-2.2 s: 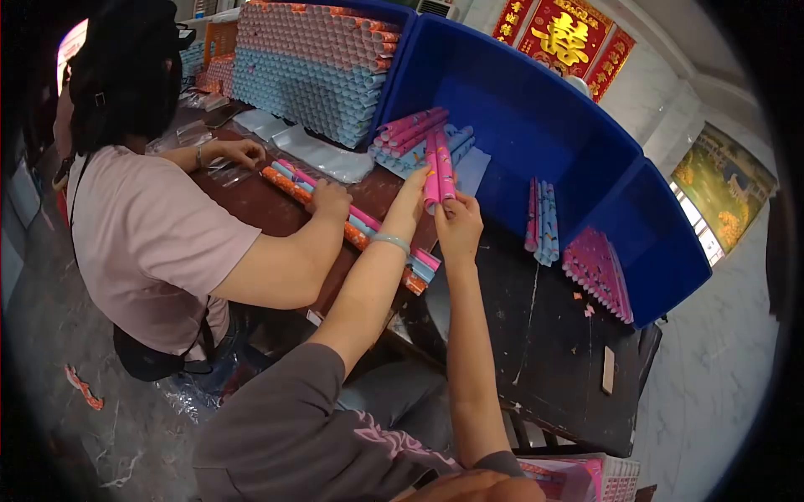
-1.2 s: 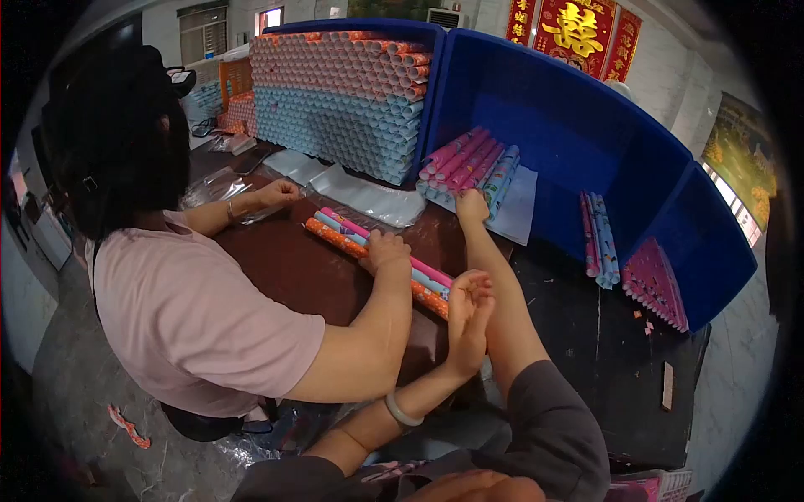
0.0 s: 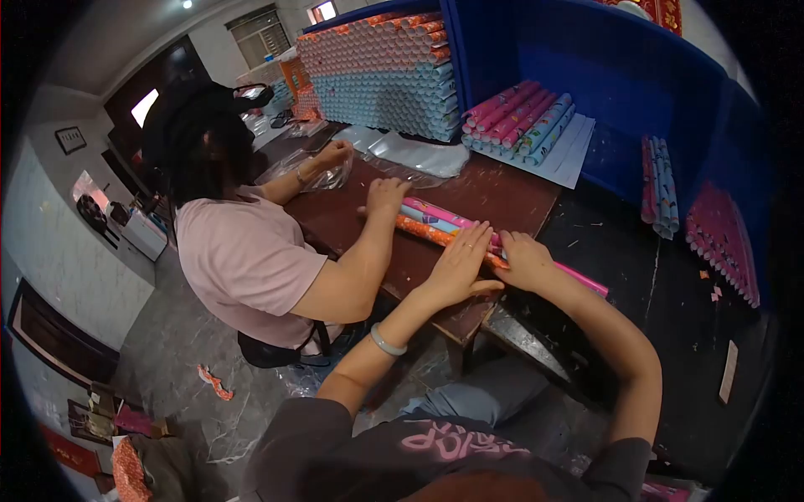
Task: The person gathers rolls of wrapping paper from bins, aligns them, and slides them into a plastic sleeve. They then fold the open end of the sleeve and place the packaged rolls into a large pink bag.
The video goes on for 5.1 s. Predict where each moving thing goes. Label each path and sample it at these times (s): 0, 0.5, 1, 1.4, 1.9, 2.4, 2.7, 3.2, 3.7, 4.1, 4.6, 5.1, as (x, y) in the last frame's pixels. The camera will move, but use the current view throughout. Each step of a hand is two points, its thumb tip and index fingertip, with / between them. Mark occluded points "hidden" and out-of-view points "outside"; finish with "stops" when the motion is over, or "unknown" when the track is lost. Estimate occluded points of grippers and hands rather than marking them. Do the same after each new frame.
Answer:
bundle of pink, blue gift-print and orange rolls: (492, 247) (518, 280) (488, 251) (489, 251) (494, 252) (495, 250) (493, 247) (493, 241) (522, 253) (568, 293) (599, 335) (594, 323)
clear plastic sleeve: (305, 171) (305, 171) (305, 171) (305, 171) (305, 171) (305, 171) (305, 171) (305, 171) (305, 171) (305, 171) (459, 249) (502, 253)
left hand: (499, 283)/(491, 229) (482, 291)/(482, 251) (436, 249)/(447, 222) (438, 247)/(449, 219) (443, 240)/(453, 215) (444, 242)/(455, 217) (442, 242)/(454, 214) (438, 238)/(447, 213) (472, 251)/(481, 221) (531, 300)/(540, 261) (529, 314)/(569, 273) (587, 354)/(608, 317)
right hand: (498, 268)/(503, 236) (532, 311)/(539, 272) (501, 276)/(507, 240) (502, 277)/(509, 240) (505, 275)/(511, 237) (506, 275)/(512, 238) (506, 274)/(513, 237) (507, 271)/(515, 232) (531, 283)/(540, 243) (588, 330)/(598, 287) (619, 376)/(633, 334) (610, 363)/(622, 322)

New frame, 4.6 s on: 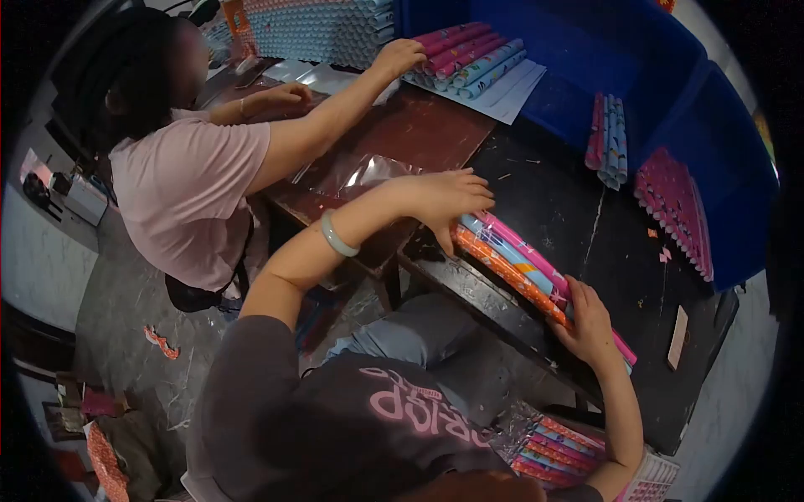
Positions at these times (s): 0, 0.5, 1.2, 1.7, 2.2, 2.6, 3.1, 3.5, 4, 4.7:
bundle of pink, blue gift-print and orange rolls: (530, 272) (525, 260) (522, 261) (488, 235) (486, 237) (495, 254) (504, 268) (504, 269) (504, 257) (492, 254)
clear plastic sleeve: (383, 179) (416, 175) (426, 180) (459, 216) (538, 233) (581, 259) (591, 279) (565, 270) (555, 247) (521, 242)
left hand: (448, 243)/(494, 201) (516, 292)/(541, 254) (510, 286)/(533, 252) (546, 321)/(570, 288) (551, 348)/(590, 314) (548, 365)/(608, 310) (490, 303)/(531, 243) (489, 301)/(535, 249) (483, 282)/(527, 239) (441, 240)/(462, 228)
right hand: (555, 321)/(570, 276) (544, 306)/(557, 262) (595, 344)/(619, 314) (614, 332)/(607, 304) (573, 340)/(592, 319) (579, 359)/(611, 347) (622, 387)/(638, 385) (600, 414)/(603, 385) (616, 407)/(614, 393) (557, 399)/(575, 384)

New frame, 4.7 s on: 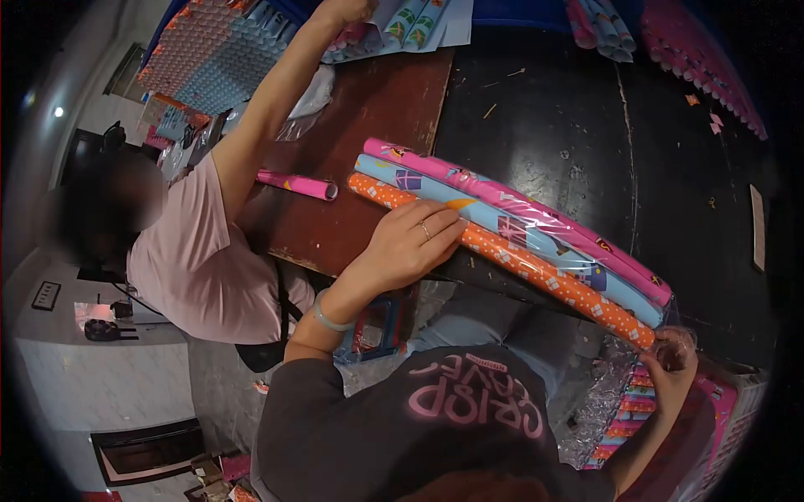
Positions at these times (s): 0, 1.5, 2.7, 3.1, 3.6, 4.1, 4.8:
bundle of pink, blue gift-print and orange rolls: (515, 233) (497, 222) (488, 220) (490, 220) (506, 227) stops
clear plastic sleeve: (530, 242) (517, 229) (512, 227) (513, 228) (528, 238) stops
left hand: (450, 241)/(463, 222) (527, 247)/(527, 184) stops
right hand: (639, 362)/(657, 340) (660, 317)/(659, 331) (671, 284)/(665, 295) (668, 288)/(661, 294) (665, 321)/(664, 320) (658, 309)/(656, 316) (658, 302)/(659, 319)

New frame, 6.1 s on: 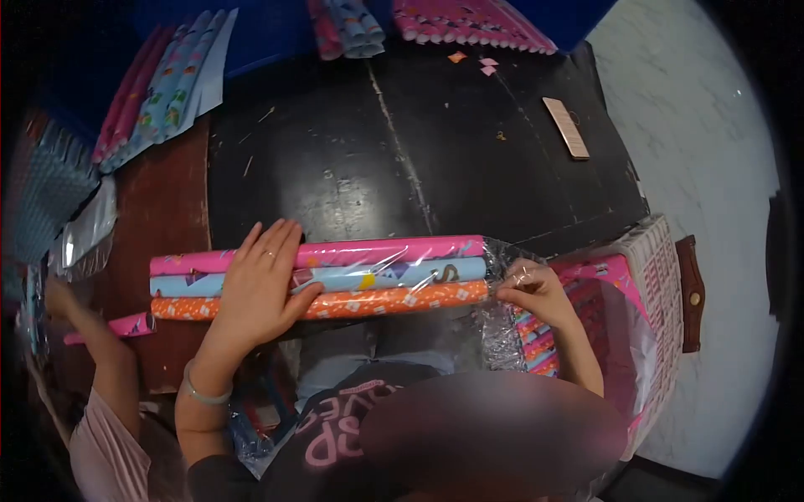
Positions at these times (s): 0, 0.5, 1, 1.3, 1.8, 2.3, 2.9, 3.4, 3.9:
bundle of pink, blue gift-print and orange rolls: (317, 279) (317, 284) (316, 287) (313, 288) (326, 287) (340, 288) (343, 283) (349, 276) (338, 282)
clear plastic sleeve: (343, 277) (347, 283) (338, 287) (333, 286) (347, 286) (367, 290) (382, 295) (414, 299) (400, 305)
left hand: (317, 285)/(298, 228) (318, 288)/(296, 229) (323, 321)/(307, 231) (320, 322)/(308, 235) (321, 322)/(315, 235) (324, 326)/(322, 241) (318, 323)/(322, 239) (322, 332)/(329, 242) (318, 331)/(330, 241)
right hand: (498, 300)/(499, 292) (558, 267)/(544, 279) (499, 296)/(495, 290) (504, 307)/(496, 299) (490, 301)/(490, 288) (484, 304)/(486, 294) (485, 310)/(486, 300) (492, 329)/(477, 323) (478, 339)/(472, 331)

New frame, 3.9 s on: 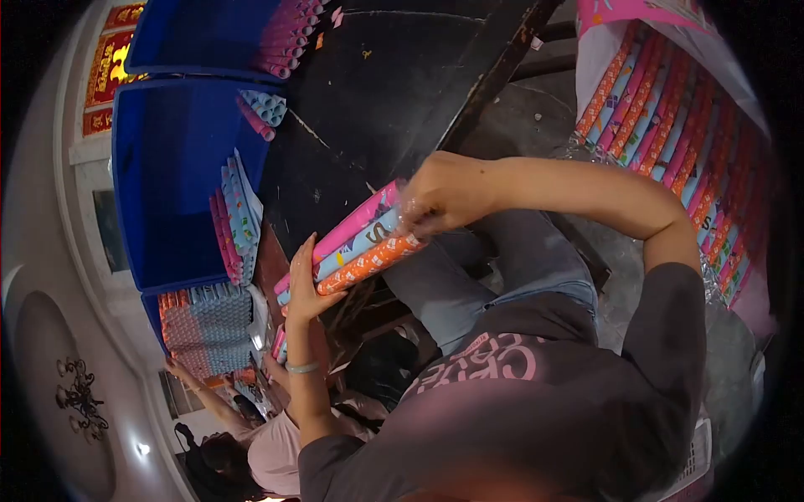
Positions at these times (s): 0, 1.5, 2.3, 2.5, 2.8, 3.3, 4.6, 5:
bundle of pink, blue gift-print and orange rolls: (339, 254) (291, 288) (296, 286) (298, 286) (299, 285) (298, 286) (314, 256) (346, 271)
clear plastic sleeve: (353, 246) (291, 288) (322, 269) (298, 284) (300, 283) (297, 286) (301, 251) (339, 274)
right hand: (422, 234)/(409, 231) (467, 199)/(448, 195) (457, 189)/(442, 175) (463, 190)/(451, 188) (474, 186)/(458, 184) (463, 193)/(450, 193) (441, 199)/(403, 157) (499, 235)/(473, 197)

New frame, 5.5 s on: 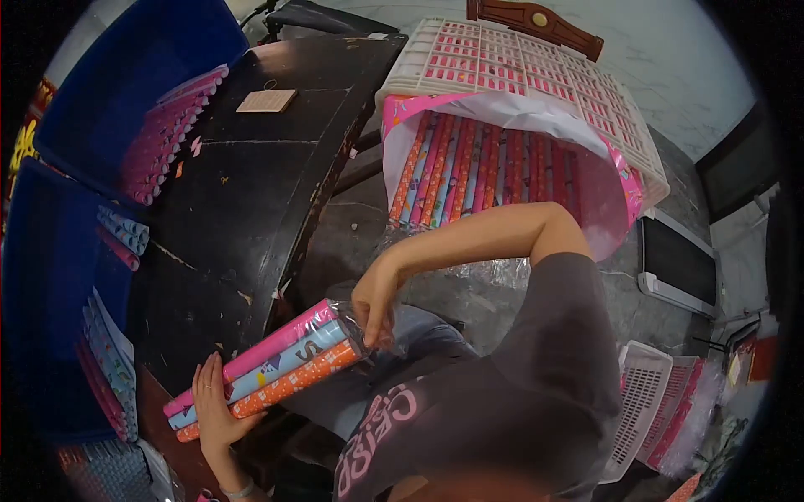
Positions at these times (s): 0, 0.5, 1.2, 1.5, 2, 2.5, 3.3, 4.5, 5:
bundle of pink, blue gift-print and orange rolls: (258, 374) (294, 383) (568, 267) (603, 216) (582, 199) (558, 204) hidden hidden hidden
clear plastic sleeve: (279, 364) (324, 374) (567, 283) (600, 231) (582, 211) (557, 218) hidden hidden hidden
bundle of pink, blue cartoon-print and orange rolls: hidden hidden hidden hidden hidden (207, 501) (207, 501) (189, 458) (197, 426)
left hand: (263, 414)/(216, 357) (309, 434)/(311, 392) (538, 292)/(541, 291) (566, 300)/(563, 282) (469, 293)/(474, 290) (384, 325)/(387, 314) (235, 487)/(225, 483) (225, 476)/(209, 474) (215, 435)/(176, 429)
right hand: (368, 344)/(375, 342) (416, 357)/(414, 366) (534, 390)/(522, 390) (556, 318)/(548, 323) (560, 269)/(551, 270) (517, 327)/(519, 326) (266, 424)/(257, 427) (198, 456)/(170, 447) (208, 417)/(176, 404)

